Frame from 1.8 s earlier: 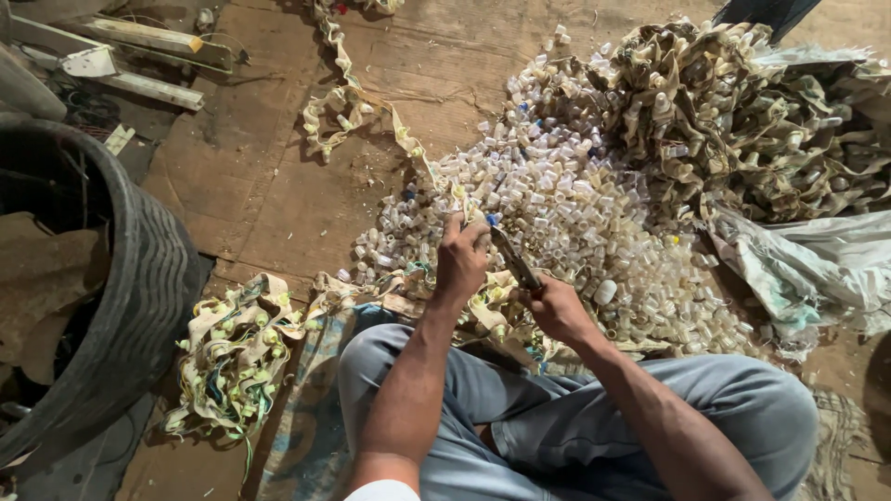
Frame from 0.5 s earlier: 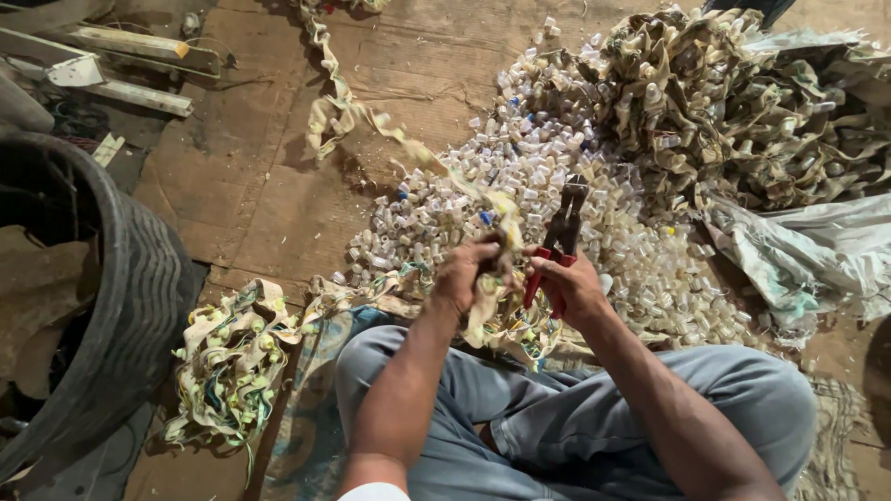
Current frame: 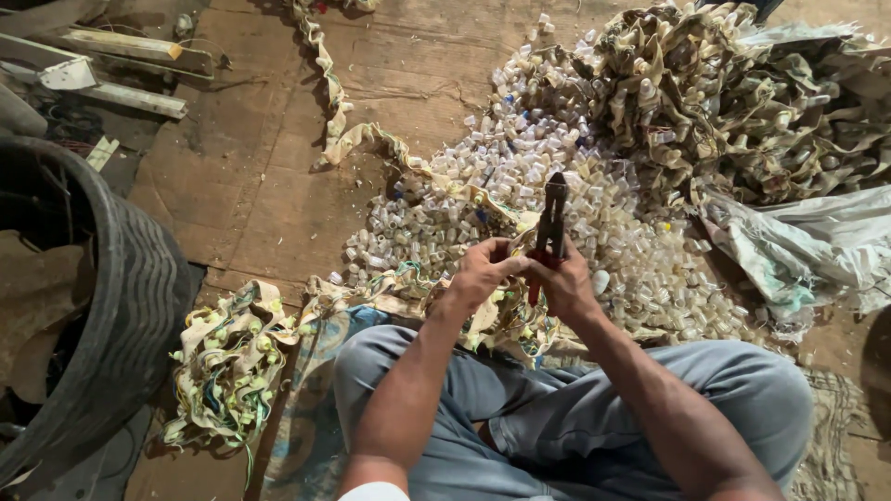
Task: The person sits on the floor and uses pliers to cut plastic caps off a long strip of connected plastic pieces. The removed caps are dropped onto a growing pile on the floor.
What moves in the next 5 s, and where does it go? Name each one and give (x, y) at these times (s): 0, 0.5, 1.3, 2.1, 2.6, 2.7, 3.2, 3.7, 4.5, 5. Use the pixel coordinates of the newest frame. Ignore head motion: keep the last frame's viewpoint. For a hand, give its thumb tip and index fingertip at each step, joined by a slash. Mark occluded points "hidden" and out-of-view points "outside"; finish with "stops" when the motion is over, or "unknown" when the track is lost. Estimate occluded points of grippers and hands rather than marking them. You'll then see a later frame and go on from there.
red-handled cutting pliers: (550, 237) (554, 237) (547, 245) (508, 276) (508, 275) (510, 274) (505, 271) (525, 266) (571, 226) (577, 227)
long beige strip with plastic caps: (480, 203) (472, 204) (449, 196) (442, 194) (448, 196) (448, 194) (446, 197) (451, 195) (490, 211) (477, 211)
left hand: (519, 259)/(519, 252) (498, 248)/(493, 250) (475, 230)/(465, 225) (464, 223)/(454, 215) (471, 229)/(462, 228) (472, 229)/(462, 229) (469, 226)/(457, 220) (461, 221)/(455, 230) (533, 276)/(523, 243) (524, 266)/(518, 252)
right hand: (526, 260)/(536, 246) (537, 251)/(541, 238) (542, 262)/(536, 256) (525, 319)/(510, 298) (524, 319)/(509, 283) (523, 314)/(511, 292) (500, 294)/(510, 315) (521, 281)/(525, 292) (548, 249)/(561, 235) (549, 248)/(568, 234)

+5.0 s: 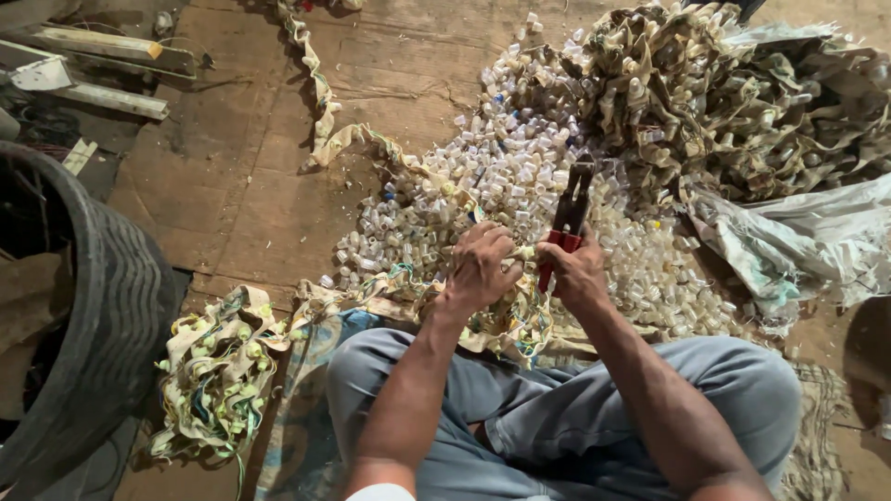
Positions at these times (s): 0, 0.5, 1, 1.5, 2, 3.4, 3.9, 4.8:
red-handled cutting pliers: (568, 223) (562, 226) (555, 239) (528, 252) (519, 269) (505, 260) stops
long beige strip with plastic caps: (468, 206) (467, 207) (462, 208) (450, 200) stops
left hand: (515, 261)/(509, 247) (522, 261)/(516, 251) (494, 245)/(489, 227) (476, 229)/(476, 220) (470, 224)/(469, 216) (475, 223)/(472, 215) stops
right hand: (540, 244)/(558, 229) (535, 248)/(552, 234) (542, 253)/(545, 248) (526, 273)/(521, 255) (513, 294)/(512, 283) (526, 304)/(518, 294) (524, 283)/(524, 270) (505, 277)/(517, 300)

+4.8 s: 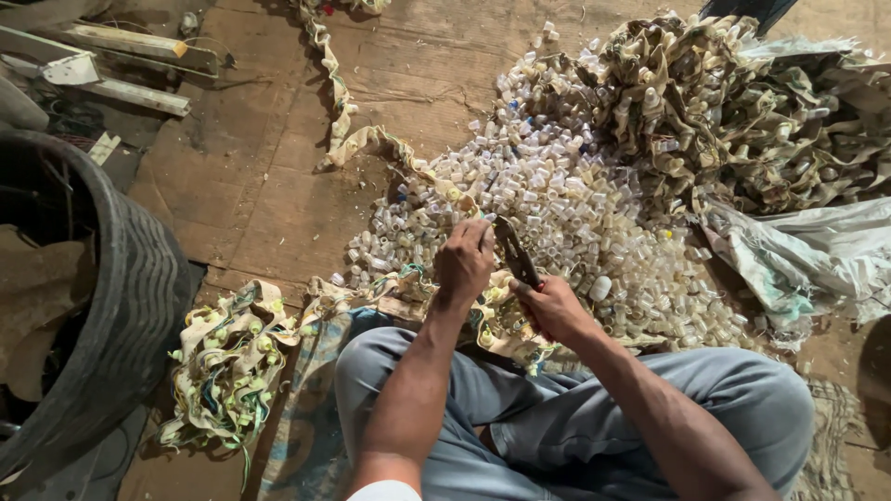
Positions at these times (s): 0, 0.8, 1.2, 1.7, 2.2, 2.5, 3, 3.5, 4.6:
red-handled cutting pliers: (519, 264) (534, 262) (572, 254) (544, 271) (529, 260) (511, 221) (550, 230) (543, 232) (532, 281)
left hand: (488, 231)/(487, 222) (495, 246)/(503, 232) (449, 223)/(448, 207) (462, 227)/(456, 215) (472, 232)/(462, 223) (473, 239)/(462, 232) (510, 256)/(510, 230) (506, 266)/(497, 242) (485, 233)/(470, 219)
right hand: (514, 284)/(525, 307) (533, 284)/(535, 297) (559, 278)/(564, 293) (531, 288)/(532, 294) (513, 274)/(519, 266) (489, 233)/(502, 228) (539, 263)/(540, 243) (530, 256)/(536, 238) (530, 312)/(528, 307)

